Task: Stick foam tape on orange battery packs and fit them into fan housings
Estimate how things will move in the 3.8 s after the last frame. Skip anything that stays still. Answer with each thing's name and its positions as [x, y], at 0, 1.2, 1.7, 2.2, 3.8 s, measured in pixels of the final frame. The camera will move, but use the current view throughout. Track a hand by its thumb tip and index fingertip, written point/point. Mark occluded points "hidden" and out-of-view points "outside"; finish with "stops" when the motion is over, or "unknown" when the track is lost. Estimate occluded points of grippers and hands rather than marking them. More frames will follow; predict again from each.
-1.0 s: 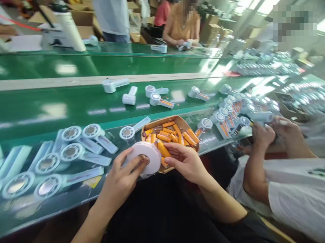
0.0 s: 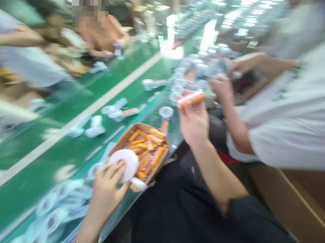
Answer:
orange battery pack: hidden [95, 116] [101, 113] [65, 144] [66, 147]
light blue fan housing: [111, 109] [117, 114] [111, 103] hidden [60, 148]

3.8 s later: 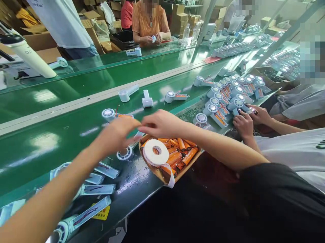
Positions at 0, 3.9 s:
left hand: [148, 141]/[148, 132] [104, 131]/[103, 128]
right hand: [138, 129]/[144, 131] [113, 119]/[117, 110]

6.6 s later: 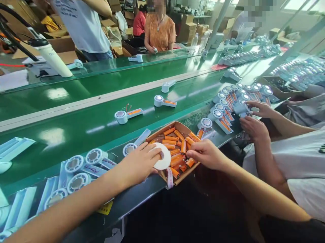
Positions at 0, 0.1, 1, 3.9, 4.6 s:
white foam tape roll: [160, 156] [153, 157] [135, 176] [164, 157] [164, 157]
orange battery pack: hidden hidden [175, 163] [178, 119] [134, 125]
left hand: [157, 173]/[160, 158] [155, 174]/[158, 163] [132, 191]/[140, 183] [118, 132]/[122, 134] [125, 124]/[128, 125]
right hand: [185, 154]/[192, 163] [185, 165]/[183, 167] [170, 174]/[164, 173] [167, 120]/[168, 112] [133, 127]/[132, 125]

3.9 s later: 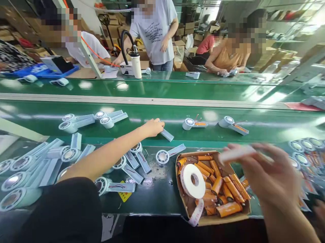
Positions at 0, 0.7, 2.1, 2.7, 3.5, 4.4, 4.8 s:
white foam tape roll: [193, 180] [193, 180] [176, 175] [174, 182] [177, 182] [201, 190] [201, 190]
orange battery pack: [237, 155] [173, 134] [192, 124] stops
orange battery pack: hidden hidden hidden [218, 183] [302, 183] [209, 139] [172, 131]
light blue fan housing: [165, 133] [167, 134] [189, 130] stops
light blue fan housing: [166, 155] [166, 155] [166, 155] [166, 155] [166, 155] [164, 132] [164, 131]
left hand: [157, 133]/[159, 135] [166, 129]/[167, 130] [169, 190]/[181, 183] [164, 187]/[176, 189] [176, 204]/[196, 203] [154, 133]/[158, 133] [162, 130]/[163, 131]
right hand: [222, 150]/[225, 142] [171, 134]/[171, 132] [215, 189]/[213, 189] [208, 191]/[204, 183] [282, 177]/[267, 166] [204, 138]/[214, 131] [171, 131]/[169, 127]

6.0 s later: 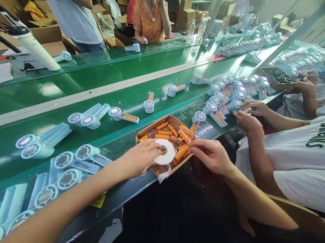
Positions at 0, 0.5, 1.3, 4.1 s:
white foam tape roll: [162, 151] [117, 159] [139, 165] [160, 154]
orange battery pack: hidden hidden [158, 154] [134, 106]
light blue fan housing: [93, 119] [93, 119] [93, 119] [128, 118]
left hand: [155, 166]/[163, 156] [117, 173]/[125, 164] [123, 178]/[140, 170] [121, 119]/[124, 121]
right hand: [191, 149]/[186, 148] [150, 196]/[162, 189] [156, 169]/[155, 158] [131, 112]/[130, 103]

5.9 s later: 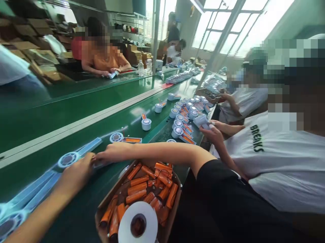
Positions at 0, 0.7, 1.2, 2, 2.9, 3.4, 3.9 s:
white foam tape roll: [138, 225] [138, 225] [138, 225] [138, 225] [140, 229] outside outside
orange battery pack: hidden [130, 146] [135, 140] [146, 130] stops
light blue fan housing: [119, 138] [126, 134] [133, 119] [145, 122] stops
light blue fan housing: [97, 163] [120, 145] [127, 125] [138, 127] stops
light blue fan housing: [74, 157] [90, 149] [97, 151] outside outside stops
light blue fan housing: [13, 204] [13, 204] [13, 204] [42, 195] [111, 166] [116, 180] [116, 180]
light blue fan housing: [18, 220] hidden hidden [58, 201] [113, 181] [118, 196] [118, 196]
right hand: [102, 164]/[97, 161] [126, 149]/[127, 143] [129, 129]/[129, 126] [74, 187]/[55, 179] [121, 169]/[120, 165] [133, 180]/[132, 181] [138, 238]/outside

